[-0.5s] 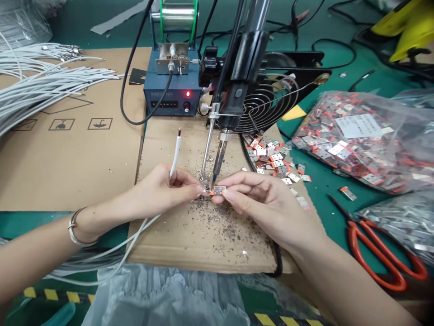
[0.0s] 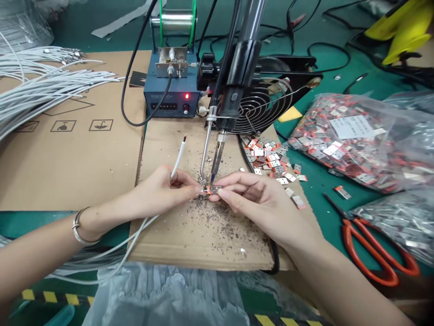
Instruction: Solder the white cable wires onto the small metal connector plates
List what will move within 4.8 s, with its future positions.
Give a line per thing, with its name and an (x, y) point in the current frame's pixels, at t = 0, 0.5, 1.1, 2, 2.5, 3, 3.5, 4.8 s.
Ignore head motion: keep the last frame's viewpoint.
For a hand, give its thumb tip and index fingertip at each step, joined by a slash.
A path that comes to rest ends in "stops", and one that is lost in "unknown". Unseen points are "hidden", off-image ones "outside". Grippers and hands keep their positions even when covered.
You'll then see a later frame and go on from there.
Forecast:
white cable: (137, 234) outside (128, 284) (182, 272) (171, 289) outside outside outside
small metal and orange connector plate: (214, 189) (236, 290) (214, 219) (229, 313) outside outside outside hidden
left hand: (204, 190)/(200, 201) (222, 292)/(222, 298) (206, 229)/(196, 235) (230, 313)/(209, 317) outside outside outside outside
right hand: (213, 191)/(212, 188) (240, 291)/(234, 293) (215, 228)/(213, 222) (232, 320)/(230, 317) outside outside outside outside

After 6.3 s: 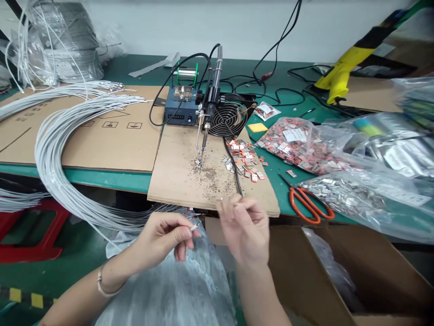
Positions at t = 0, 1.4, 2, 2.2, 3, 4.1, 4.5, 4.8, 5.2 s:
white cable: (117, 246) (160, 207) (153, 192) (156, 186) (159, 180) stops
small metal and orange connector plate: hidden hidden hidden (207, 165) (207, 156) stops
left hand: (196, 227)/(197, 238) (168, 187)/(167, 190) (197, 160)/(195, 167) (199, 160)/(199, 168) (200, 157)/(204, 164) stops
right hand: (225, 212)/(226, 220) (263, 163)/(264, 164) (227, 170)/(227, 174) (207, 167)/(208, 167) (204, 157)/(206, 157) stops

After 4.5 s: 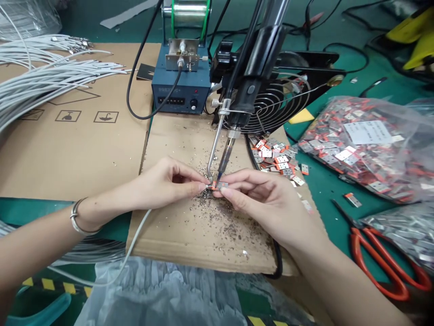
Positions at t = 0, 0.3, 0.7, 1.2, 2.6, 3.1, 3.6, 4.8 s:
left hand: (206, 188)/(211, 195) (209, 189)/(214, 198) (208, 189)/(213, 196) (207, 189)/(214, 195) (209, 189)/(211, 195) (210, 191)/(210, 197) (209, 190)/(209, 196) (210, 196)/(206, 203)
right hand: (218, 189)/(218, 184) (219, 192)/(218, 185) (220, 191)/(219, 184) (218, 191)/(217, 185) (218, 192)/(217, 187) (218, 193)/(219, 190) (220, 194)/(218, 188) (221, 198)/(218, 192)

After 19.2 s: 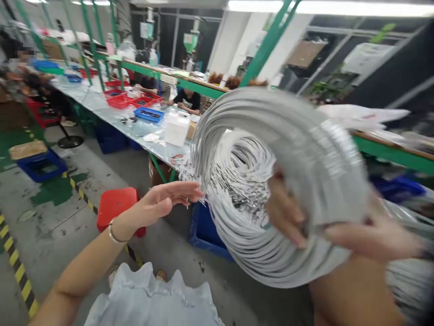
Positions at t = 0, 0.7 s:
coiled bundle of white cables: (285, 181) outside
left hand: (174, 201)/(198, 186) outside
right hand: (323, 220)/(272, 184) outside/(2, 215)

